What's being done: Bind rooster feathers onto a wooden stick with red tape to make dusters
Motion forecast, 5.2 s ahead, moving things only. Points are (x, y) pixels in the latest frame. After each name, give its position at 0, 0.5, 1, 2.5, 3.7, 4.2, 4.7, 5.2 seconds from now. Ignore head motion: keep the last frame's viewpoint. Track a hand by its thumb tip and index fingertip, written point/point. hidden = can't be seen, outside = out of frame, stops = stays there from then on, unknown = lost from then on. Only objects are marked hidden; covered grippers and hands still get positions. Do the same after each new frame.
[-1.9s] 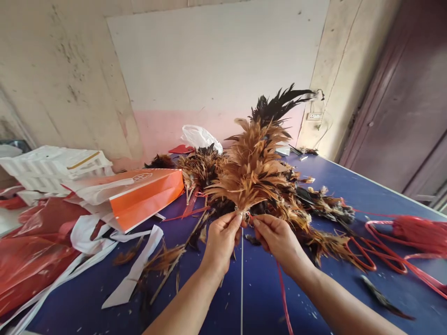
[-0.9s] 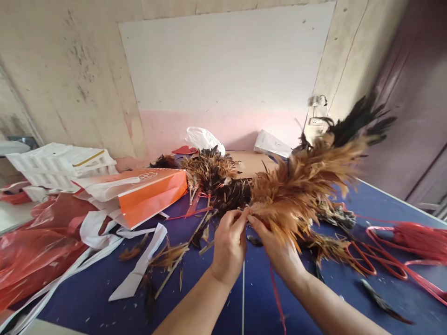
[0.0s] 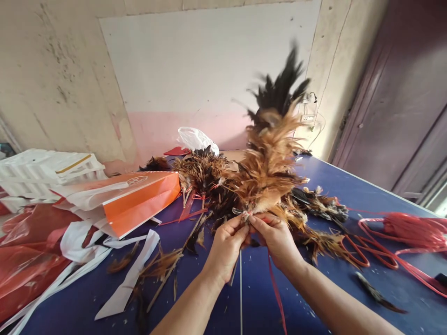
brown and black feather duster on a wooden stick: (269, 156) (257, 155) (257, 153) (249, 162) (236, 159) (242, 151) (241, 155) (247, 153)
strand of red tape: (275, 288) (277, 293) (281, 296) (272, 283) (263, 276) (268, 285) (270, 287) (275, 283)
tuft of brown feathers: hidden hidden hidden (273, 218) (281, 208) (242, 205) (240, 208) (241, 202)
left hand: (253, 224)/(256, 221) (248, 219)/(251, 216) (248, 218)/(245, 215) (241, 217)/(241, 218) (235, 214)/(233, 216) (236, 214)/(236, 214) (236, 215)/(234, 215) (237, 215)/(239, 215)
right hand: (251, 216)/(252, 227) (249, 219)/(247, 225) (254, 219)/(250, 227) (283, 221)/(283, 220) (261, 200)/(261, 202) (237, 215)/(239, 221) (240, 215)/(235, 216) (241, 210)/(242, 214)

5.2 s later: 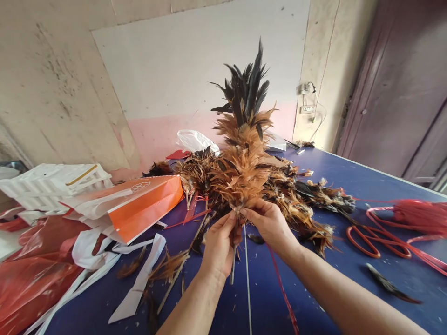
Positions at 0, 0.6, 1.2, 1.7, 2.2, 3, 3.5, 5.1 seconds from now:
brown and black feather duster on a wooden stick: (243, 151) (253, 144) (267, 148) (270, 156) (263, 165) (280, 152) (260, 144) (223, 162)
strand of red tape: (279, 279) (270, 274) (262, 278) (277, 285) (270, 291) (269, 290) (270, 285) (274, 293)
left hand: (238, 214)/(240, 214) (238, 212)/(243, 212) (236, 215)/(240, 209) (235, 216)/(240, 214) (231, 216)/(236, 214) (237, 219)/(243, 204) (247, 220)/(244, 204) (229, 211)/(231, 213)
right hand: (241, 209)/(243, 213) (242, 207)/(246, 213) (239, 214)/(240, 215) (243, 222)/(242, 218) (239, 216)/(240, 229) (241, 209)/(240, 218) (246, 206)/(253, 213) (242, 211)/(239, 220)

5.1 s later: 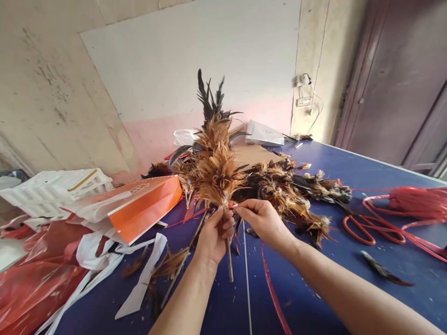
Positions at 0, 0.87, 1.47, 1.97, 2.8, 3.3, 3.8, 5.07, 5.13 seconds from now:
brown and black feather duster on a wooden stick: (217, 160) (234, 148) (218, 147) (230, 147) (223, 138) (220, 146) (228, 146) (230, 160) (230, 158)
strand of red tape: (270, 284) (271, 283) (271, 283) (272, 286) (271, 292) (259, 282) (262, 291) (256, 277) (256, 277)
tuft of brown feathers: hidden hidden hidden hidden hidden hidden hidden (333, 220) (341, 205)
left hand: (225, 208)/(227, 210) (236, 211)/(237, 207) (229, 208)/(228, 208) (228, 207)/(230, 210) (232, 210)/(232, 208) (230, 208)/(234, 206) (231, 207)/(233, 203) (229, 211)/(232, 206) (230, 211)/(232, 206)
right hand: (237, 207)/(235, 216) (237, 212)/(231, 215) (238, 211)/(232, 215) (237, 212)/(233, 217) (233, 227)/(232, 222) (235, 229)/(231, 220) (235, 232)/(231, 220) (355, 221)/(354, 224) (357, 214)/(358, 217)

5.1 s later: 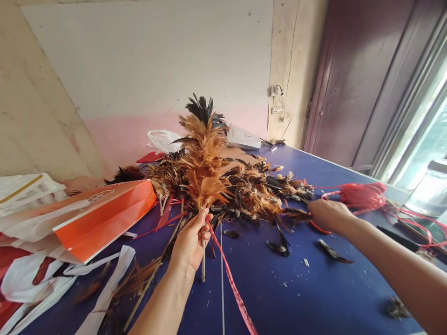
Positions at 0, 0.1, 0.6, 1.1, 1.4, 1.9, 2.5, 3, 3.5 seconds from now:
brown and black feather duster on a wooden stick: (205, 163) (206, 161) (208, 161) (218, 159) (225, 157) (237, 156) (240, 162) (262, 180) (268, 192)
strand of red tape: (230, 277) (231, 277) (232, 278) (234, 272) (239, 272) (239, 272) (253, 278) (267, 291) (281, 261)
tuft of brown feathers: (299, 215) (305, 202) (225, 204) (221, 199) (225, 197) hidden hidden hidden hidden
left hand: (205, 214)/(207, 209) (206, 214)/(208, 209) (211, 215)/(210, 213) (214, 215)/(215, 214) (215, 217)/(217, 213) (220, 219)/(221, 211) (210, 217)/(213, 209) (215, 223)/(222, 222) (222, 229)/(227, 214)
right hand: (315, 214)/(314, 217) (317, 209)/(317, 211) (223, 217)/(227, 219) (214, 214)/(217, 218) (213, 213)/(218, 217) (217, 213)/(216, 208) (218, 218)/(214, 225) (220, 220)/(222, 231) (228, 193)/(233, 199)

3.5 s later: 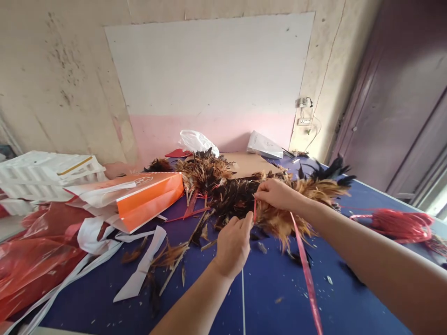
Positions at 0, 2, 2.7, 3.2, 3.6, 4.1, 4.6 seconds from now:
brown and black feather duster on a wooden stick: (297, 200) (237, 165) (233, 163) (231, 167) (235, 168) (239, 168) (246, 167)
strand of red tape: (306, 268) (331, 275) (287, 254) (289, 254) (294, 253) (291, 257) (269, 251)
tuft of dark feathers: hidden (328, 205) (313, 191) (307, 196) (305, 196) stops
tuft of brown feathers: hidden hidden hidden hidden (296, 195) (274, 190) (248, 197)
left hand: (248, 227)/(253, 214) (229, 207)/(229, 204) (225, 207)/(227, 204) (226, 208)/(229, 205) (228, 209)/(231, 205) (235, 209)/(236, 207) (241, 210)/(241, 209)
right hand: (256, 195)/(260, 201) (353, 222)/(351, 223) (323, 204)/(320, 205) (299, 213)/(297, 212) (299, 201)/(300, 201) (270, 203)/(273, 202) (237, 208)/(238, 211)

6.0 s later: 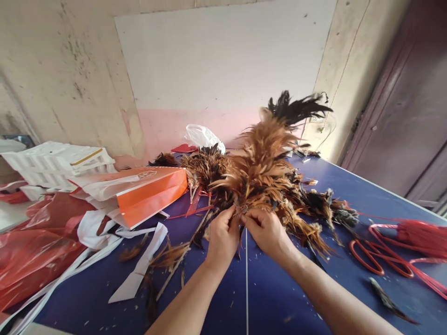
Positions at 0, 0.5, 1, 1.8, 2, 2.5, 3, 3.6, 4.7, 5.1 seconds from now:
brown and black feather duster on a wooden stick: (265, 158) (286, 164) (281, 149) (280, 153) (270, 158) (256, 148) (242, 156) (240, 159) (256, 158) (254, 156)
strand of red tape: hidden hidden hidden hidden hidden (240, 232) (300, 274) (304, 276) (283, 273) (284, 273)
tuft of brown feathers: hidden hidden hidden hidden hidden hidden hidden (311, 229) (256, 201) (254, 200)
left hand: (242, 214)/(247, 211) (243, 218)/(252, 214) (237, 213)/(243, 203) (248, 215)/(246, 214) (250, 216)/(251, 211) (243, 210)/(244, 209) (240, 209)/(237, 207) (240, 211)/(238, 209) (249, 215)/(251, 215) (250, 215)/(251, 214)
right hand: (243, 217)/(250, 231) (243, 215)/(249, 230) (241, 208)/(240, 214) (249, 210)/(250, 218) (249, 213)/(249, 220) (246, 214)/(243, 220) (282, 204)/(280, 211) (322, 231)/(320, 231) (248, 214)/(251, 220) (248, 212)/(253, 215)

